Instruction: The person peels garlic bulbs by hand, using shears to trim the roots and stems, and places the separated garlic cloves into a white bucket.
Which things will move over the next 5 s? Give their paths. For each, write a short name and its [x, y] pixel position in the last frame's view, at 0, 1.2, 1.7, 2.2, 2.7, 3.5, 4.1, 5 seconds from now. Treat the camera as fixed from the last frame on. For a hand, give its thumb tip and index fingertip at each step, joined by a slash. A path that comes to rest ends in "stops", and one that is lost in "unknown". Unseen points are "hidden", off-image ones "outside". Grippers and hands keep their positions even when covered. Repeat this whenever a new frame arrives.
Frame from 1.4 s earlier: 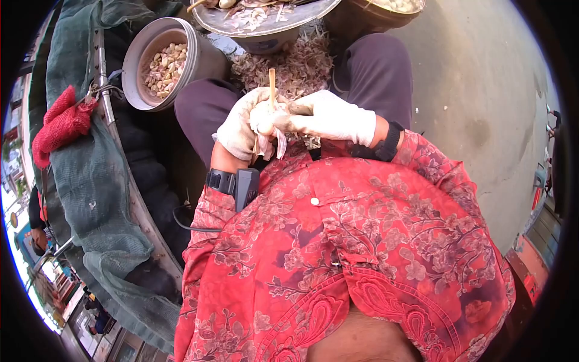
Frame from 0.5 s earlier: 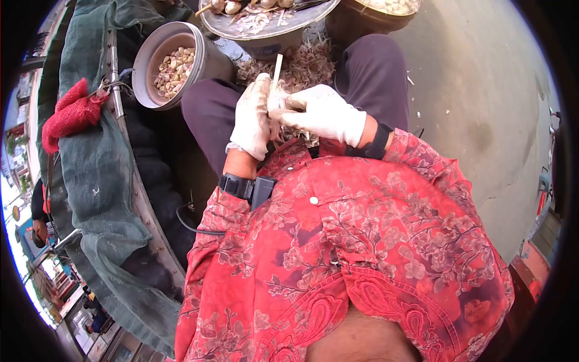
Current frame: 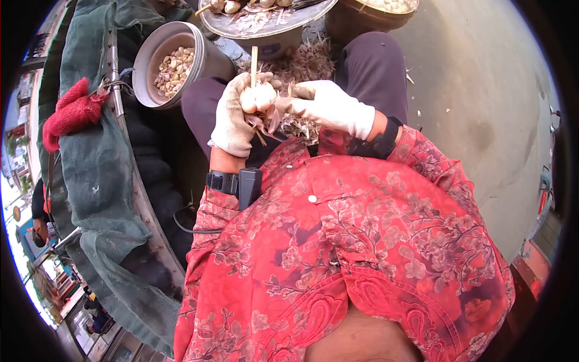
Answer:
garlic bulb with long stem: [258, 97] [266, 103] [266, 91] [260, 97] [268, 103] [252, 94] [259, 105] [266, 103]
left hand: [246, 79]/[268, 75] [253, 78]/[278, 79] [255, 74]/[277, 73] [263, 89]/[264, 75] [263, 80]/[276, 82] [248, 77]/[266, 75] [253, 84]/[272, 88] [257, 77]/[269, 76]
right hand: [283, 106]/[290, 113] [273, 104]/[278, 114] [263, 134]/[277, 127] [277, 95]/[284, 107] [275, 102]/[281, 112] [281, 108]/[282, 111] [277, 99]/[281, 117] [272, 99]/[281, 122]

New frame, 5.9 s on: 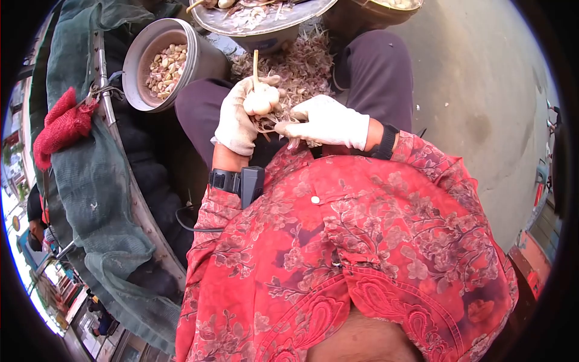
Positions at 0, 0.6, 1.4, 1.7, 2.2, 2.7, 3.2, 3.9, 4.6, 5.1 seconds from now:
garlic bulb with long stem: [261, 100] [260, 110] [269, 119] [263, 112] [242, 101] [252, 112] [254, 116] [256, 114] [253, 101] [250, 93]
left hand: [250, 82]/[273, 80] [255, 92]/[273, 88] [271, 97]/[286, 102] [262, 92]/[278, 97] [238, 75]/[265, 78] [248, 89]/[265, 88] [259, 97]/[267, 92] [257, 97]/[262, 92] [259, 94]/[264, 92] [253, 87]/[262, 84]
right hand: [281, 131]/[299, 135] [286, 105]/[289, 110] [277, 116]/[278, 127] [272, 123]/[285, 134] [280, 115]/[285, 116] [275, 99]/[273, 111] [272, 109]/[274, 122] [267, 128]/[281, 141] [263, 114]/[282, 96] [270, 131]/[280, 128]

